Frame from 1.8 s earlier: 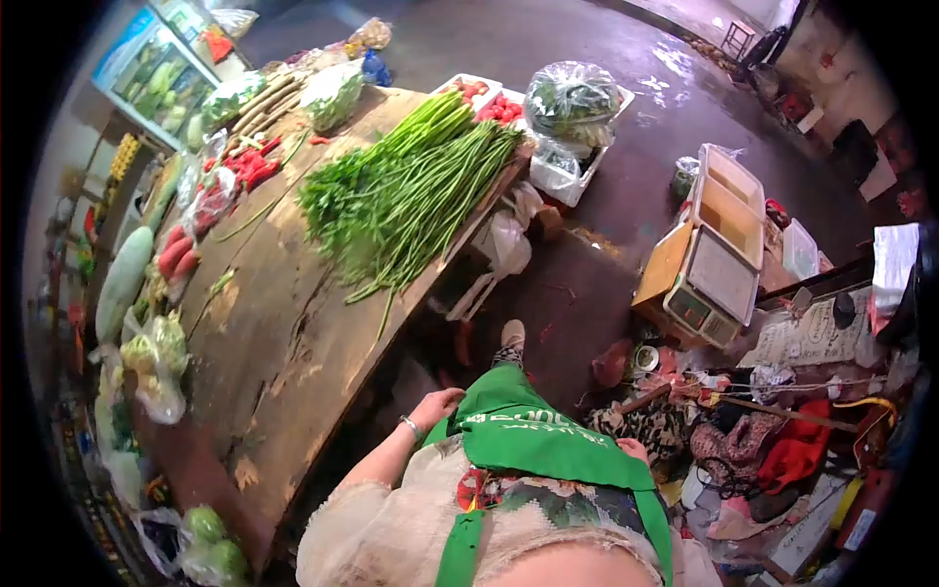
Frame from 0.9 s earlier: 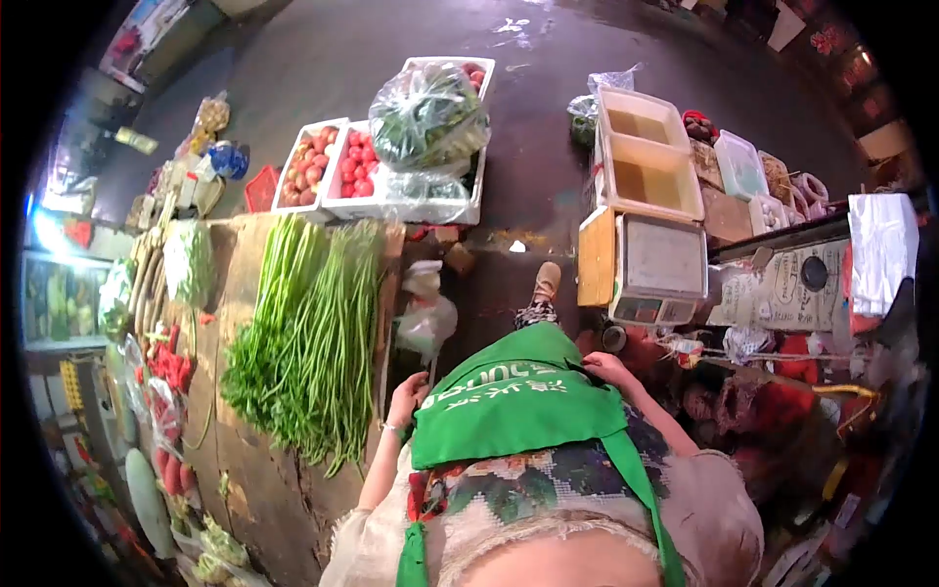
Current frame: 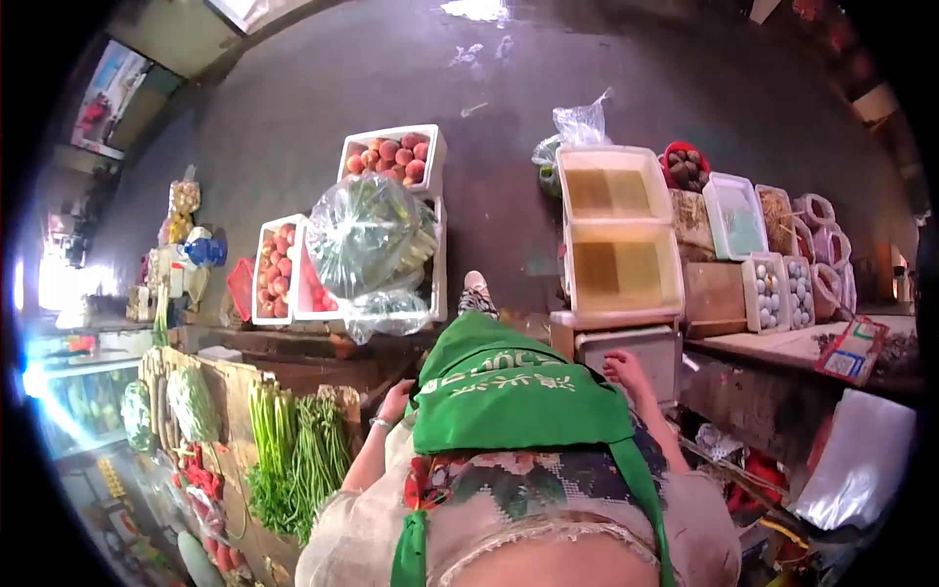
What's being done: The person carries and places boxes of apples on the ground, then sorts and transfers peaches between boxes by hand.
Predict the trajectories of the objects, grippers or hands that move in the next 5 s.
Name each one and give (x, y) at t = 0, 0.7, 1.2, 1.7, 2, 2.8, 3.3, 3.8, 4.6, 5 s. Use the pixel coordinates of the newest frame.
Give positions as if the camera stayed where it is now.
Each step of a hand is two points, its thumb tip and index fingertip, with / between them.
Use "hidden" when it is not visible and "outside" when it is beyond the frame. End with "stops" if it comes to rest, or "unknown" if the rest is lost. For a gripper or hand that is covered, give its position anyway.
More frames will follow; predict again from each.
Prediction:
left hand: (418, 393)/(419, 382) (423, 153)/(426, 149) (405, 147)/(407, 149) (376, 70)/(373, 74) (384, 112)/(387, 114) (328, 118)/(328, 124) (295, 148)/(298, 154) (262, 160)/(265, 166) (202, 198)/(212, 204) (198, 210)/(207, 214)
right hand: (607, 360)/(603, 356) (570, 184)/(569, 185) (520, 31)/(518, 32) (496, 30)/(496, 31) (449, 7)/(448, 8) (314, 54)/(315, 59) (294, 75)/(295, 78) (206, 138)/(207, 141) (180, 196)/(181, 196) (175, 239)/(177, 239)

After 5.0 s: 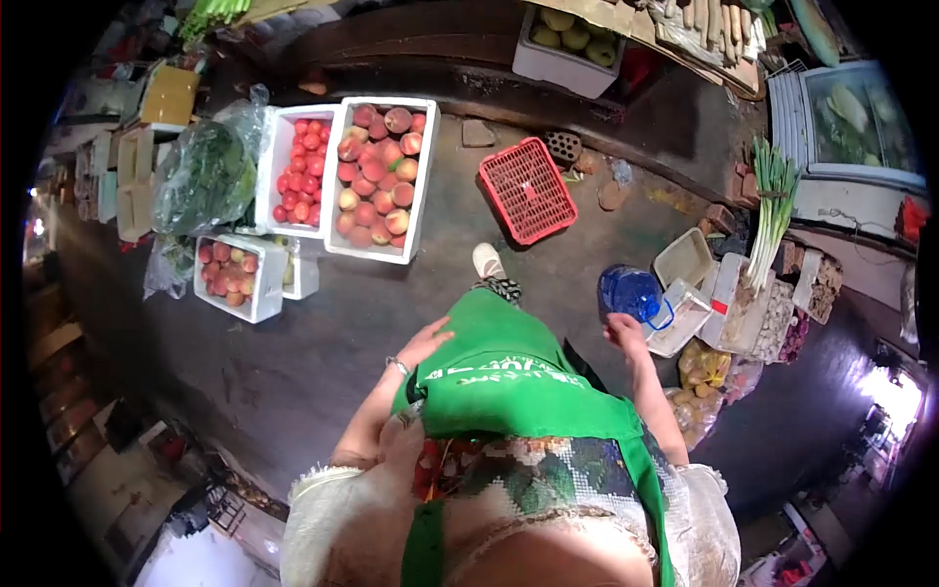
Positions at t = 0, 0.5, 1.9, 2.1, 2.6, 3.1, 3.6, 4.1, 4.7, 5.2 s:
red plastic basket: (527, 191) (527, 191) (516, 200) (493, 183) (484, 179) (522, 204) (514, 198) stops
left hand: (451, 333)/(449, 318) (486, 316)/(476, 303) (534, 282)/(516, 272) (531, 285)/(514, 273) (528, 290)/(512, 278) (536, 266)/(525, 250) (548, 213)/(540, 201) (560, 229)/(555, 215) (570, 220)/(563, 208) (588, 212)/(581, 200)
right hand: (611, 320)/(608, 318) (603, 256)/(598, 254) (548, 199)/(547, 198) (525, 188)/(523, 186) (510, 191)/(511, 191) (546, 201)/(551, 180) (475, 144)/(460, 121) (477, 140)/(500, 123) (494, 148)/(503, 134) (526, 161)/(520, 158)

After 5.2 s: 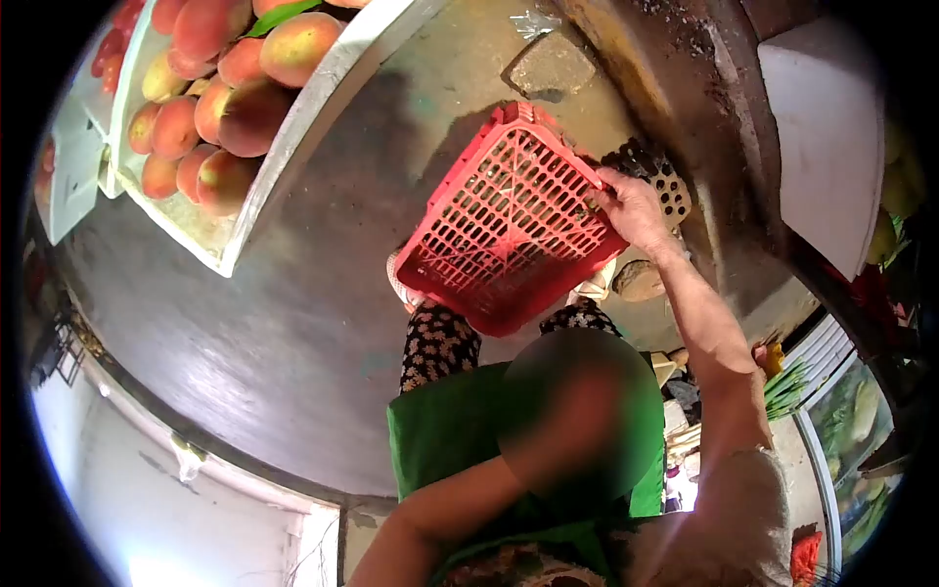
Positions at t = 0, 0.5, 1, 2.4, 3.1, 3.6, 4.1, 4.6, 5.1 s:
red plastic basket: (512, 223) (455, 135) (443, 134) (441, 177) (434, 152) (452, 141) (442, 138) stops
flat stone slab: (552, 66) hidden hidden (537, 56) (548, 45) stops
right hand: (596, 190)/(591, 172) (542, 65)/(540, 58) (535, 75)/(535, 64) (534, 65)/(526, 73) (516, 105)/(518, 88) (543, 94)/(544, 86) (529, 89)/(534, 81) stops

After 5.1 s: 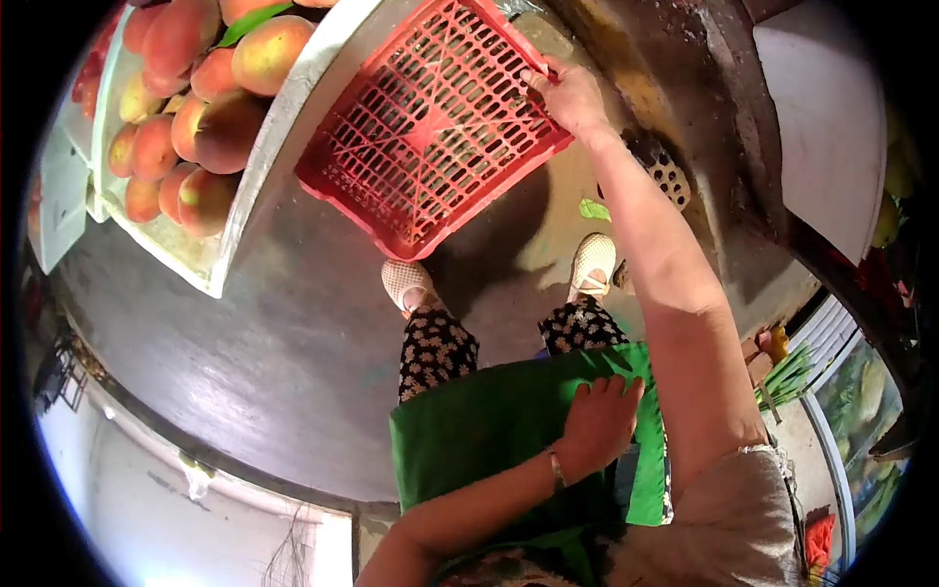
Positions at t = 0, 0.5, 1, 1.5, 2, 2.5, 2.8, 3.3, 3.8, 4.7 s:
white foam box of green apples: (833, 132) (833, 132) (833, 132) (833, 132) (833, 132) (789, 160) (787, 151) (783, 137) (810, 148) (793, 156)
left hand: (629, 410)/(635, 383) (621, 412)/(632, 382) (619, 412)/(629, 382) (567, 387)/(578, 357) (579, 382)/(576, 332) unknown
right hand: (525, 76)/(531, 65) (522, 77)/(527, 66) (523, 80)/(537, 67) (727, 213)/(745, 172) (841, 257)/(835, 247) (854, 240)/(843, 227) (858, 248)/(846, 233) (853, 233)/(842, 215) (845, 266)/(834, 247) (807, 320)/(801, 291)

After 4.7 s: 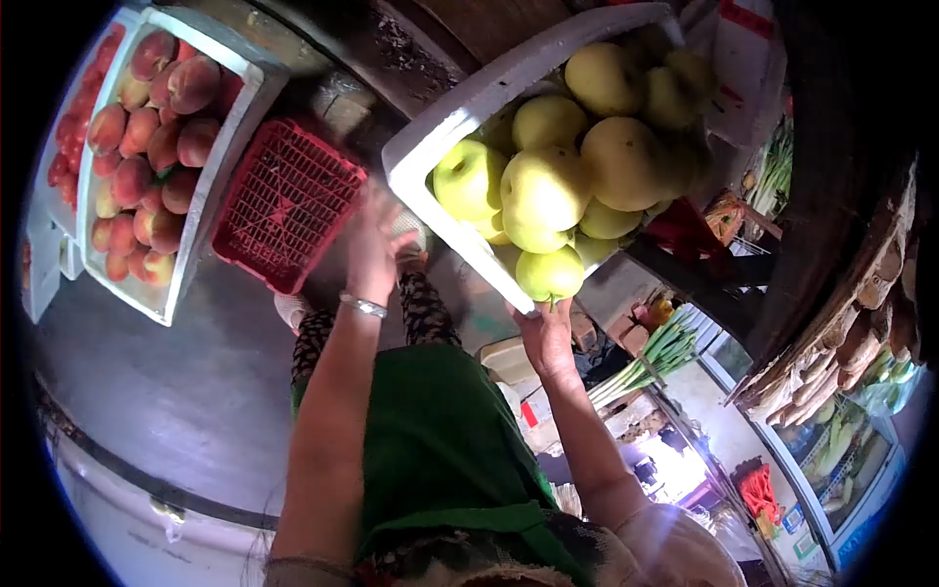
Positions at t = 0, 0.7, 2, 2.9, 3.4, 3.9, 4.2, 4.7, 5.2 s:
white foam box of green apples: (558, 158) (537, 162) (535, 179) (501, 208) (394, 273) (302, 268) (300, 259) (295, 260) (272, 271)
left hand: (362, 187)/(373, 180) (403, 193)/(423, 193) (382, 200)/(408, 186) (357, 245)/(373, 227) (283, 317)/(295, 299) (241, 323)/(252, 308) (236, 314)/(248, 299) (226, 319)/(240, 304) (222, 349)/(225, 334)
right hand: (541, 293)/(555, 270) (496, 310)/(514, 291) (699, 163)/(700, 150) (660, 130)/(654, 120) (549, 159)/(541, 147) (370, 134)/(371, 134) (379, 125)/(376, 125) (367, 129)/(373, 123) (353, 148)/(374, 149)

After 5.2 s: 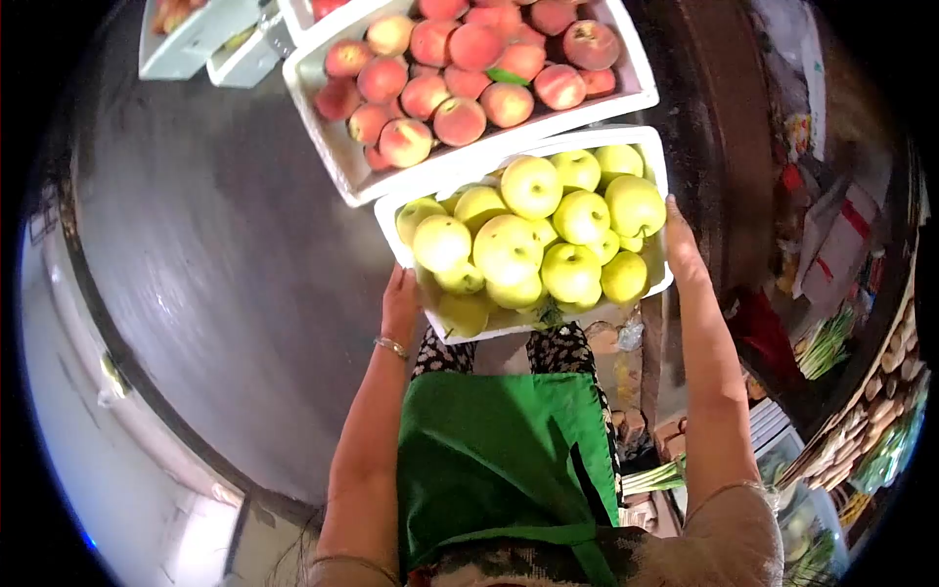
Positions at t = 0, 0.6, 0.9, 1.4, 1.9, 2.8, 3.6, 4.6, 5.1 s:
left hand: (410, 269)/(414, 258) (448, 396)/(435, 376) (482, 447)/(466, 418) (496, 468)/(481, 438) (439, 468)/(422, 429) (433, 463)/(432, 433) (472, 497)/(486, 471) (450, 487)/(469, 463) (417, 490)/(438, 470)
right hand: (671, 196)/(658, 202) (696, 282)/(688, 279) (671, 321)/(665, 320) (592, 436)/(594, 396) (539, 442)/(552, 409) (504, 493)/(510, 466) (508, 491)/(509, 468) (524, 490)/(523, 493) (516, 497)/(506, 489)

